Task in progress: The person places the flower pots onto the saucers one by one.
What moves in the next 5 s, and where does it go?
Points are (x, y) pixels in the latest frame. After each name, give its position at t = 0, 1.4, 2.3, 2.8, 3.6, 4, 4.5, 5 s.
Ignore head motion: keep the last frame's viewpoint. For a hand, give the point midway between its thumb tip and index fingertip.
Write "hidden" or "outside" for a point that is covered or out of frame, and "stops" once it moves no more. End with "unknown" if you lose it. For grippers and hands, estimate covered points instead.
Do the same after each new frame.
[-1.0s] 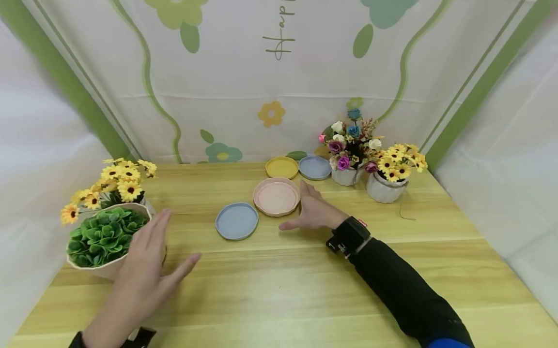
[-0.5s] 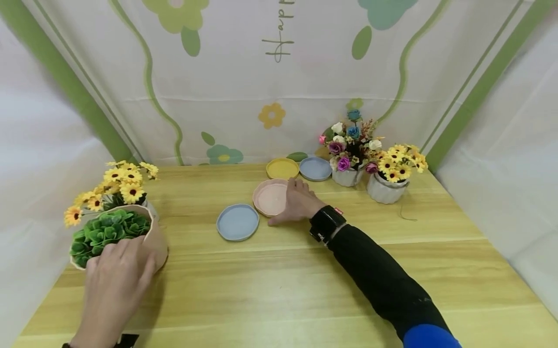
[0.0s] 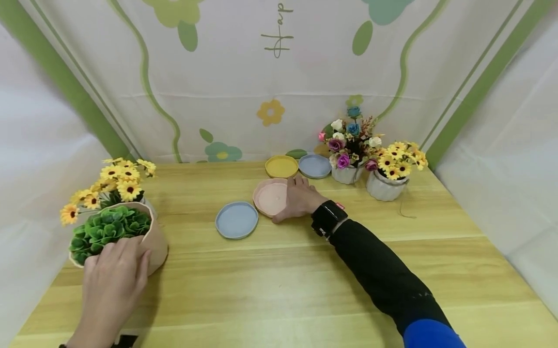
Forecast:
pink pot with green plant: (119, 240) (197, 247) (250, 229) (274, 231) (279, 233) (277, 235) (278, 230) (281, 215)
pink saucer: (276, 197) (280, 245) (276, 257) (284, 257) (283, 256) (279, 258) (280, 255) (282, 240)
left hand: (143, 250) (212, 273) (264, 258) (285, 256) (282, 258) (254, 244) (266, 230) (268, 214)
right hand: (280, 200) (285, 249) (282, 256) (294, 244) (293, 238) (299, 235) (289, 231) (292, 215)

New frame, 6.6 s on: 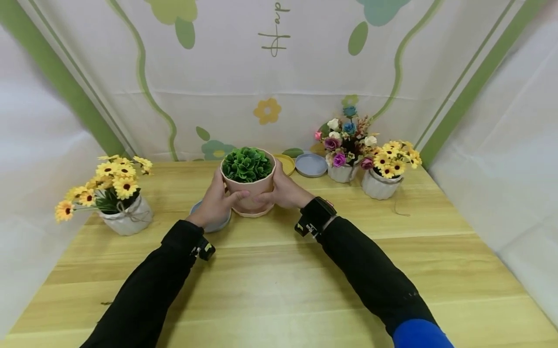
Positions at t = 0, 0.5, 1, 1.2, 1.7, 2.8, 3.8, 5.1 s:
pink pot with green plant: (249, 178) (239, 169) (233, 159) (231, 157) stops
pink saucer: (253, 201) (243, 191) (236, 181) (235, 178) stops
yellow saucer: (282, 164) (282, 164) (282, 164) (282, 164) (282, 164) (272, 164) (271, 174) (279, 216)
left hand: (236, 173) (227, 162) (220, 154) (218, 152) (212, 161) (114, 219) (127, 201) (127, 203)
right hand: (261, 175) (250, 165) (245, 157) (243, 154) (262, 154) (276, 174) (277, 185) (284, 222)

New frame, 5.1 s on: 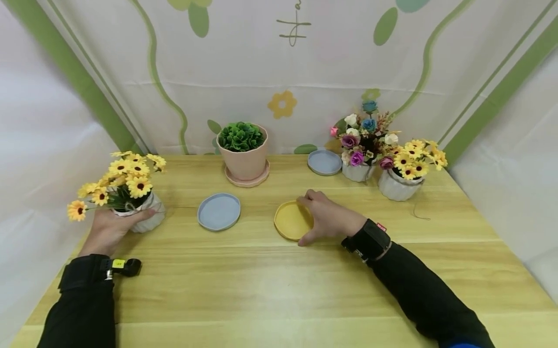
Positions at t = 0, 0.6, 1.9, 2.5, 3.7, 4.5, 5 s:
yellow saucer: (295, 220) (295, 237) (296, 236) (294, 236) (296, 240) stops
white pot with spreading yellow daisies: (132, 192) (138, 198) (213, 207) (244, 210) (300, 210) stops
left hand: (138, 199) (144, 205) (219, 215) (249, 223) (308, 220) (306, 227) (307, 226)
right hand: (297, 223) (296, 239) (296, 239) (295, 239) (296, 232) (292, 236) (290, 236)

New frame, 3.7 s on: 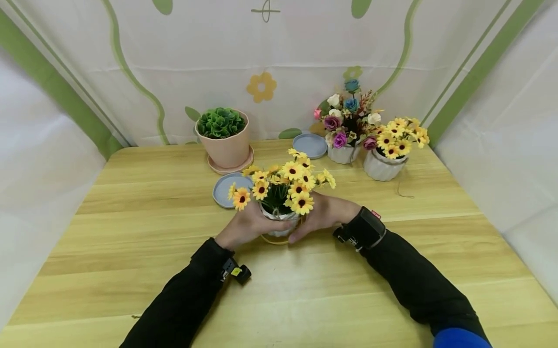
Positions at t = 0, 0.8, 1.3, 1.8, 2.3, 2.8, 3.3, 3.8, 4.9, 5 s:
yellow saucer: (279, 227) (280, 230) (279, 231) (278, 215) (275, 195) (272, 184) (268, 174) (264, 164) (258, 159) (258, 159)
white pot with spreading yellow daisies: (281, 197) (280, 199) (280, 199) (277, 181) (273, 163) (270, 152) (267, 142) (263, 135) (258, 133) (258, 133)
left hand: (290, 207) (288, 214) (289, 213) (285, 188) (282, 171) (272, 155) (259, 147) (250, 141) (245, 147) (242, 154)
right hand: (279, 219) (274, 223) (273, 224) (271, 202) (270, 186) (265, 171) (269, 172) (265, 163) (265, 149) (270, 153)

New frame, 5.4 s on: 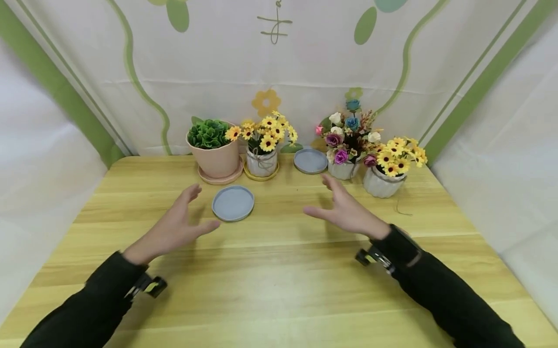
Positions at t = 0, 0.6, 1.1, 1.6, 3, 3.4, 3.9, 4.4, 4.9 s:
blue saucer: (233, 204) (233, 204) (232, 206) (235, 204) (278, 236) (289, 245) stops
white ribbed pot with yellow daisies: (390, 167) (390, 167) (390, 169) (389, 168) (388, 168) (387, 170) (377, 180) (363, 191) (344, 200)
left hand: (207, 202) (192, 208) (225, 201) (233, 199) (277, 232) (288, 240) stops
right hand: (316, 189) (410, 189) (389, 165) (379, 165) (377, 167) (376, 168) (366, 178) (350, 192) (333, 203)

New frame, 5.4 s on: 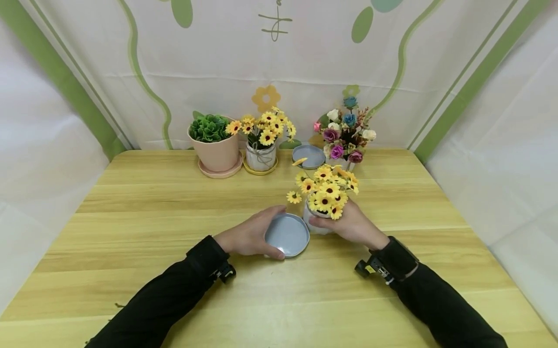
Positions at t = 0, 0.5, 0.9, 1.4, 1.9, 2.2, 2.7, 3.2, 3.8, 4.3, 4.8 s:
blue saucer: (287, 236) (286, 236) (285, 238) (283, 239) (282, 240) (277, 238) (257, 220) (238, 205) (222, 199) (215, 195) (213, 194)
white ribbed pot with yellow daisies: (325, 198) (320, 193) (295, 205) (284, 214) (283, 215) (275, 212) (253, 196) (232, 181) (215, 175) (206, 172) (204, 170)
left hand: (286, 231) (286, 231) (288, 232) (286, 241) (289, 237) (281, 234) (256, 221) (238, 200) (222, 190) (214, 189) (210, 186)
right hand: (313, 206) (309, 200) (285, 214) (274, 226) (271, 228) (262, 225) (238, 206) (221, 189) (205, 183) (198, 179) (195, 175)

